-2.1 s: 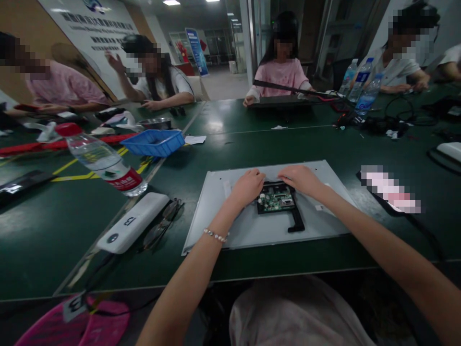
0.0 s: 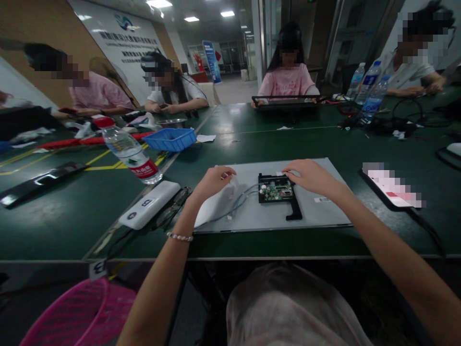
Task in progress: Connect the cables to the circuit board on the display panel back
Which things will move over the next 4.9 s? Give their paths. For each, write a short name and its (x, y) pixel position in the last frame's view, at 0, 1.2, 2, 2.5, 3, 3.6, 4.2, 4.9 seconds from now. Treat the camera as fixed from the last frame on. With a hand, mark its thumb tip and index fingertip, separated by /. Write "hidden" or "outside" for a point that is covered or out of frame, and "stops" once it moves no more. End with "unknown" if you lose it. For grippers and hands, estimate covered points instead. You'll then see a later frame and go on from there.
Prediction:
long white tape strip: (234, 182) (247, 199) (247, 198) (247, 199) (249, 200) (248, 199) (245, 197) (240, 190)
short white tape strip: hidden (310, 183) (311, 183) (309, 184) (296, 190) (297, 192) (299, 192) (311, 186)
left hand: (231, 176)/(236, 175) (252, 201)/(250, 192) (251, 202)/(247, 192) (251, 202)/(245, 189) (251, 203)/(246, 190) (248, 201)/(240, 182) (244, 198)/(244, 184) (253, 206)/(258, 196)
right hand: (287, 174)/(281, 174) (277, 222)/(267, 216) (309, 185)/(307, 181) (310, 182)/(305, 181) (304, 192)/(296, 193) (312, 197)/(298, 196) (307, 190)/(299, 191) (310, 184)/(308, 185)

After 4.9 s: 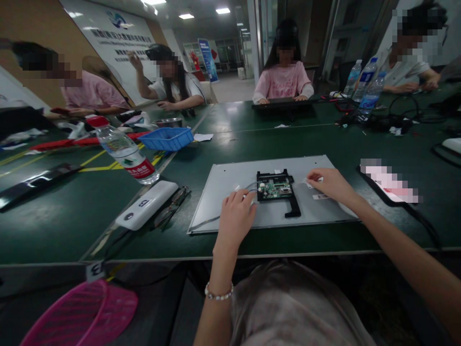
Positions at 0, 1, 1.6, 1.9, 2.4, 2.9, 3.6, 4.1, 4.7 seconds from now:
long white tape strip: (238, 189) (236, 187) (233, 185) (230, 184) (228, 182) hidden hidden hidden hidden
small white tape piece: (278, 171) (285, 158) stops
left hand: (252, 205)/(256, 194) (242, 201)/(249, 198) (229, 198)/(233, 195) (232, 197)/(231, 190) (244, 200)/(239, 191) (253, 184)/(248, 170) (249, 172)/(246, 163) unknown
right hand: (308, 182)/(307, 183) (288, 160)/(284, 162) (297, 162)/(290, 163) (296, 165)/(287, 163) (295, 165)/(287, 161) (294, 165)/(286, 162) (292, 167)/(282, 162) (290, 164)/(284, 159) (289, 164)/(287, 165)

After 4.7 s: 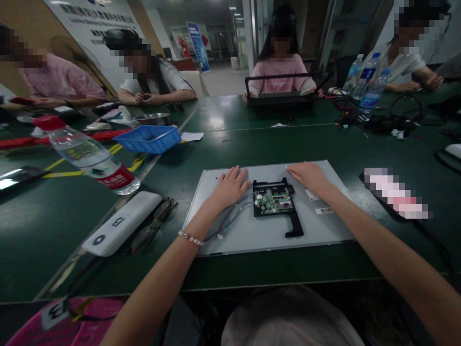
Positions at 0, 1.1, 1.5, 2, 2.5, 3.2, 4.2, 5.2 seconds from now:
short white tape strip: (311, 195) hidden hidden hidden hidden (311, 194) (295, 200) (295, 205)
small white tape piece: (288, 169) hidden hidden hidden hidden (276, 184) stops
right hand: (289, 173)/(287, 173) (281, 183)/(281, 186) (280, 184)/(279, 187) (281, 181)/(277, 182) (279, 184)/(275, 185) (316, 195)/(307, 191) (297, 200)/(295, 199) (296, 204)/(291, 203)

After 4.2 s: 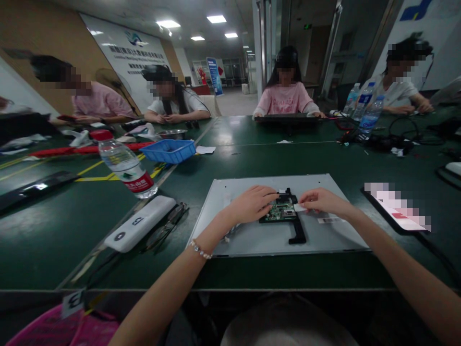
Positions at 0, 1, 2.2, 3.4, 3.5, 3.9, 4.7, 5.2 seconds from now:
long white tape strip: hidden (224, 207) (224, 207) (231, 202) (236, 219) (243, 229) (239, 227) (243, 230)
left hand: (274, 207)/(282, 198) (295, 228)/(301, 216) (291, 229)/(300, 214) (221, 195)/(225, 193) (226, 205)/(230, 204) (237, 220)/(237, 214) (246, 232)/(237, 220) (247, 232)/(244, 218)

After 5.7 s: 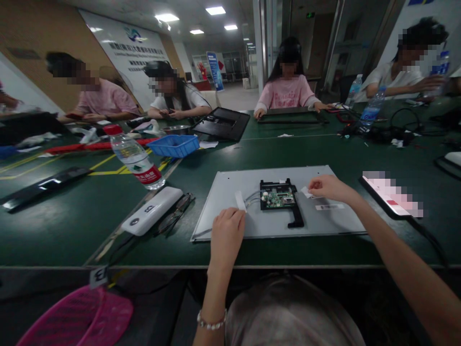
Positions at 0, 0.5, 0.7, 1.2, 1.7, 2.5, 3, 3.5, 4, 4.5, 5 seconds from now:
long white tape strip: (240, 201) (234, 195) (234, 195) (235, 189) stops
small white tape piece: (282, 181) (282, 181) (282, 181) (283, 179) (300, 175) (299, 171) (284, 181) stops
left hand: (243, 216)/(246, 216) (233, 205)/(237, 204) (235, 210)/(238, 205) (240, 212)/(241, 205) (245, 209)/(245, 196) (274, 190)/(276, 182) stops
right hand: (310, 192)/(310, 194) (309, 182)/(304, 176) (294, 183)/(287, 176) (284, 178)/(281, 182) (304, 177)/(301, 174) (298, 172)/(295, 173) (286, 182)/(282, 184) (294, 176)/(288, 174) (318, 188)/(313, 188) (305, 194)/(301, 192) (299, 198)/(299, 197)

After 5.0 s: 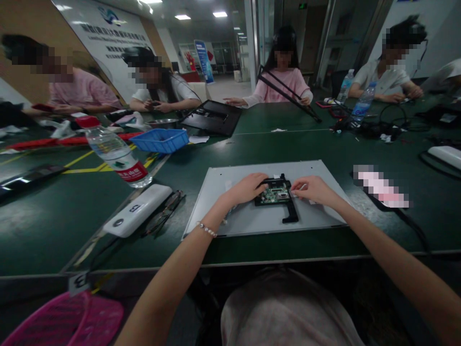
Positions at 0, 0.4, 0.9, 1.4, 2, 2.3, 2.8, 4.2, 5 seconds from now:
long white tape strip: (228, 185) (228, 185) (228, 185) (228, 185) (229, 193) (232, 194) (241, 202) (233, 202) (238, 208)
left hand: (268, 186)/(271, 180) (267, 185)/(271, 180) (267, 186)/(270, 179) (267, 185)/(270, 178) (233, 182)/(235, 179) (229, 182)/(232, 179) (238, 190)/(242, 188) (240, 187)/(242, 186) (241, 206)/(239, 206)
right hand: (293, 194)/(292, 193) (294, 193)/(293, 192) (292, 194)/(292, 191) (292, 189)/(292, 189) (292, 189)/(290, 190) (293, 190)/(290, 191) (292, 193)/(288, 194) (247, 223)/(242, 221) (246, 226)/(240, 221)

